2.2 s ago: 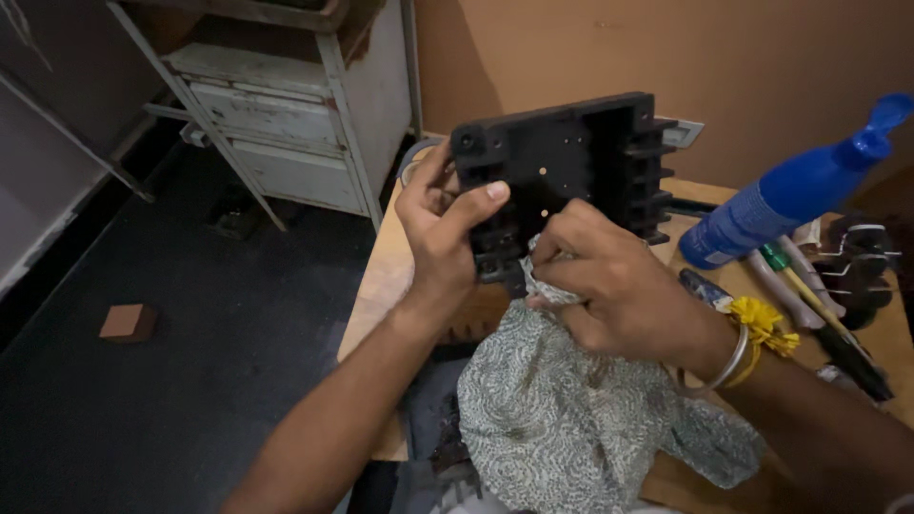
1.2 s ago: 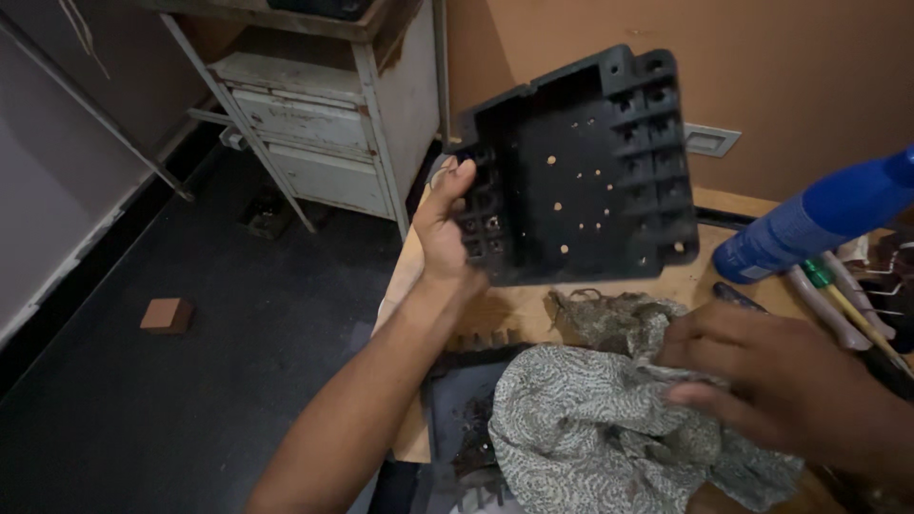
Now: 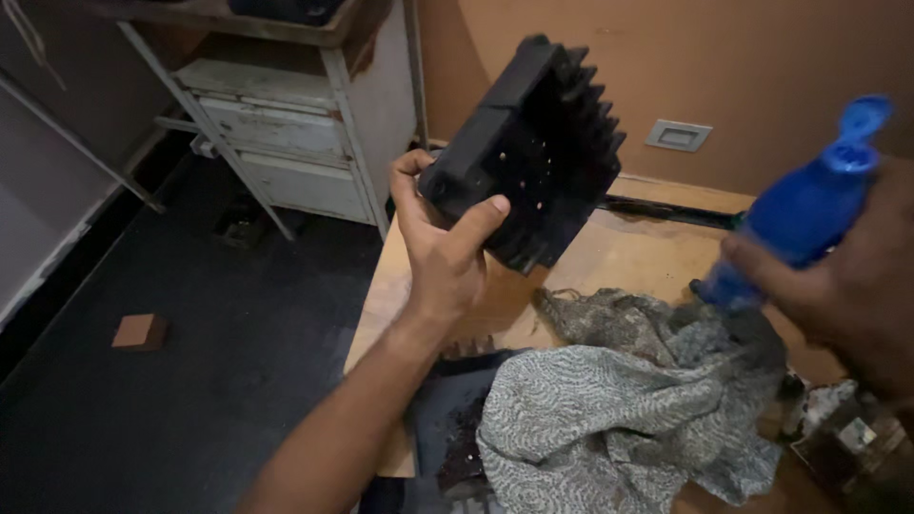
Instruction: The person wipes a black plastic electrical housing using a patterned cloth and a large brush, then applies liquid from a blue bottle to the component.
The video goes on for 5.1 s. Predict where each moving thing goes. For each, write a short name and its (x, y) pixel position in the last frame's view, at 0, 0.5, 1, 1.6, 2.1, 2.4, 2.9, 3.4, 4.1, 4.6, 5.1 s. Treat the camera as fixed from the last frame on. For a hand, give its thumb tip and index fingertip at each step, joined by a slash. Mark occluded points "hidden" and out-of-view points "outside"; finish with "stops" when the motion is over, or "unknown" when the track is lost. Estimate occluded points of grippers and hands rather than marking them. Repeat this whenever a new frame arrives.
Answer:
black plastic electrical housing: (526, 157) (521, 130) (508, 125) (516, 131) (513, 133) (514, 133) (509, 129) (493, 125) (513, 110) (603, 115) (563, 157)
blue flip-top bottle: (793, 221) (653, 265) (648, 262) (667, 251) (664, 249) (665, 249) (831, 203) (788, 209) (811, 206) stops
left hand: (495, 205)/(440, 161) (511, 247)/(413, 208) (486, 242)/(389, 197) (495, 244)/(404, 197) (497, 244)/(404, 197) (496, 243)/(402, 195) (452, 233)/(374, 164) (425, 210)/(365, 151) (434, 216)/(378, 143) (535, 229)/(479, 149) (541, 251)/(529, 198)
right hand: (736, 254)/(815, 193) (629, 304)/(660, 215) (650, 319)/(635, 215) (676, 303)/(641, 207) (687, 301)/(643, 208) (686, 302)/(644, 208) (768, 200)/(812, 145) (745, 225)/(824, 156) (721, 305)/(765, 216) (749, 71)/(631, 67) (684, 217)/(695, 199)

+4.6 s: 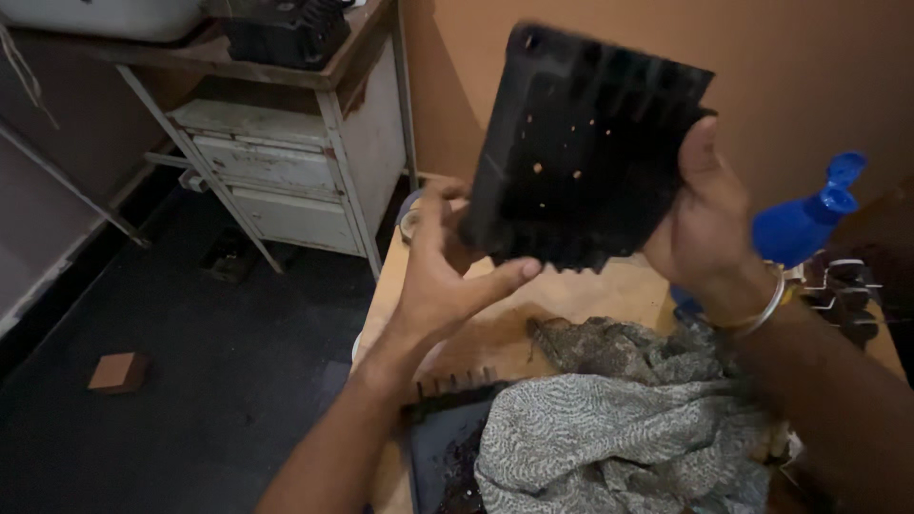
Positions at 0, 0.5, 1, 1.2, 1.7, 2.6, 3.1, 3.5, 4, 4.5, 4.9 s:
black plastic electrical housing: (583, 150) (548, 187) (555, 198) (562, 200) (569, 192) (569, 191) (607, 203) (587, 192) (536, 164) (579, 185) (565, 182)
grey patterned cloth: (621, 428) (621, 428) (625, 428) (636, 414) (585, 406) (577, 397) (589, 412) (590, 412) (620, 374) (581, 390) (581, 382)
left hand: (525, 256)/(469, 182) (531, 276)/(518, 226) (539, 282)/(530, 232) (542, 284)/(531, 232) (550, 291)/(535, 229) (552, 296)/(531, 234) (574, 298)/(537, 221) (567, 284)/(527, 216) (519, 271)/(508, 213) (548, 288)/(529, 222) (533, 279)/(525, 226)
right hand: (711, 111)/(606, 106) (663, 241)/(674, 224) (729, 350)/(746, 353) (766, 308)/(776, 306) (602, 293)/(596, 220) (611, 277)/(603, 225) (608, 298)/(606, 223) (599, 281)/(605, 221) (714, 288)/(728, 266) (630, 298)/(623, 228) (636, 289)/(622, 237)

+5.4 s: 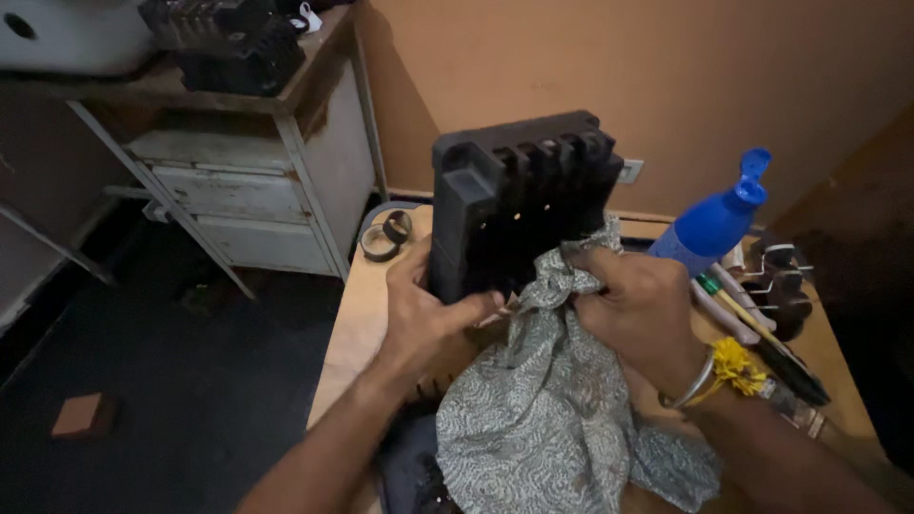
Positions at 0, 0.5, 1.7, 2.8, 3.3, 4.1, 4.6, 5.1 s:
black plastic electrical housing: (520, 207) (533, 209) (528, 211) (510, 251) (519, 300) (531, 318) (525, 307) (520, 303)
grey patterned cloth: (543, 400) (541, 402) (546, 409) (648, 427) (645, 430) (639, 437) (624, 419) (589, 417)
left hand: (495, 300)/(484, 254) (510, 305)/(493, 256) (522, 304)/(493, 251) (468, 268)/(478, 245) (481, 306)/(484, 294) (495, 304)/(504, 310) (481, 281)/(491, 307) (454, 264)/(478, 305)
right hand: (586, 293)/(574, 262) (582, 287)/(583, 258) (557, 295)/(549, 239) (778, 440)/(772, 388) unknown

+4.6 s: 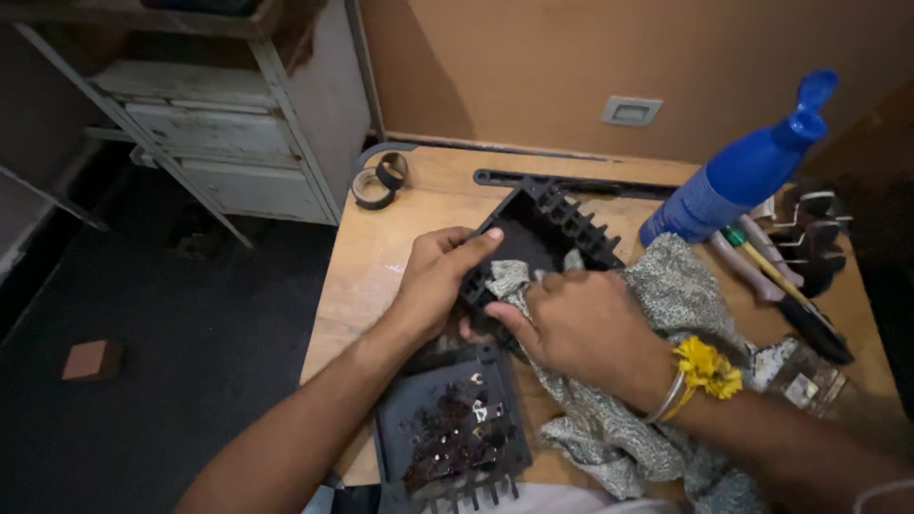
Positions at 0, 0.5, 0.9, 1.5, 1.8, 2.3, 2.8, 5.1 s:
black plastic electrical housing: (540, 257) (534, 252) (535, 248) (536, 241) (537, 243) (519, 250) (530, 239) (536, 235)
grey patterned cloth: (643, 378) (607, 375) (607, 378) (588, 371) (596, 375) (616, 381) (619, 364) hidden
left hand: (492, 228)/(502, 256) (462, 209)/(488, 254) (465, 214)/(488, 252) (462, 209)/(497, 241) (462, 211)/(489, 248) (463, 209)/(468, 248) (471, 209)/(469, 218) unknown
right hand: (499, 311)/(551, 309) (472, 270)/(493, 276) (472, 276)/(507, 288) (473, 234)/(499, 231) (465, 247)/(491, 239) (543, 302)/(559, 239) (475, 304)/(491, 258) unknown

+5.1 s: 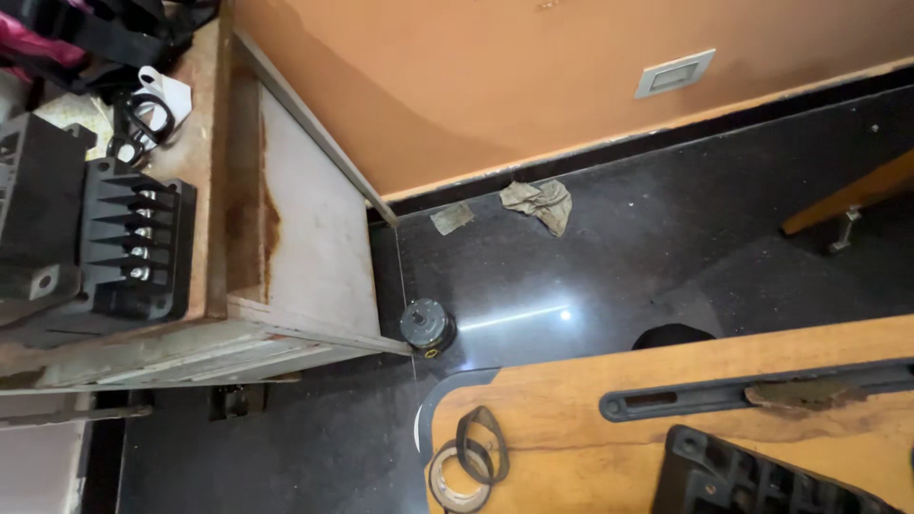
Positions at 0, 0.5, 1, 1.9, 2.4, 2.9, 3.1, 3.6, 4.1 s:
black flashlight with strap: (427, 327) (427, 327) (427, 327) (506, 332) (420, 285) outside (5, 102) (63, 96) (41, 108)

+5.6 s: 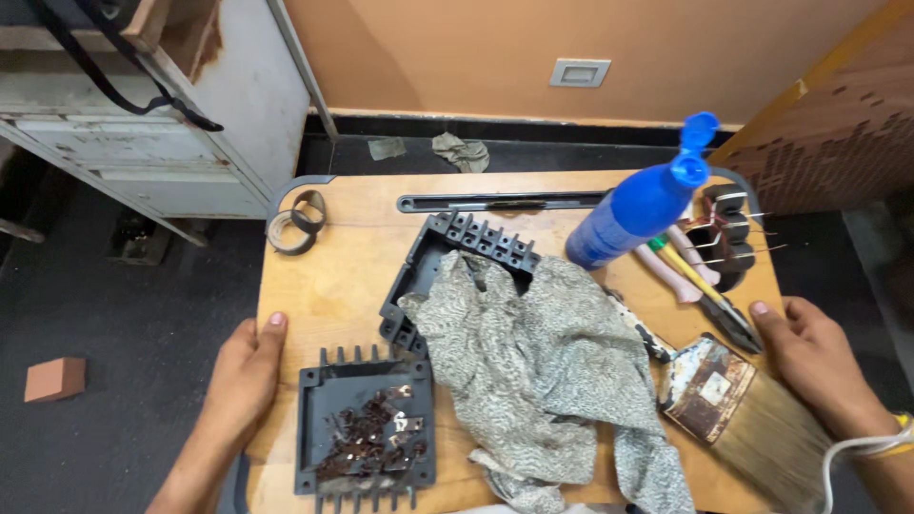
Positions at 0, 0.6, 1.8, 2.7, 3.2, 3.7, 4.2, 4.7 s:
black plastic electrical housing: (457, 288) (457, 288) (465, 287) (448, 286) (446, 265) (410, 263) (427, 266) (385, 278)
grey patterned cloth: (543, 371) (543, 371) (552, 364) (536, 342) (592, 311) (549, 294) (557, 301) (539, 312)
left hand: (278, 317)/(291, 335) (356, 324)/(302, 245) (433, 374)/(395, 308) (410, 355)/(392, 285) (407, 372)/(363, 315) (351, 341)/(343, 349) (255, 275)/(394, 216) (192, 319)/(306, 201)
right hand: (756, 307)/(746, 316) (637, 393)/(650, 342) (435, 377)/(413, 294) (410, 345)/(432, 323) (568, 305)/(601, 271) (450, 330)/(472, 209) (476, 331)/(485, 323) (466, 446)/(445, 347)

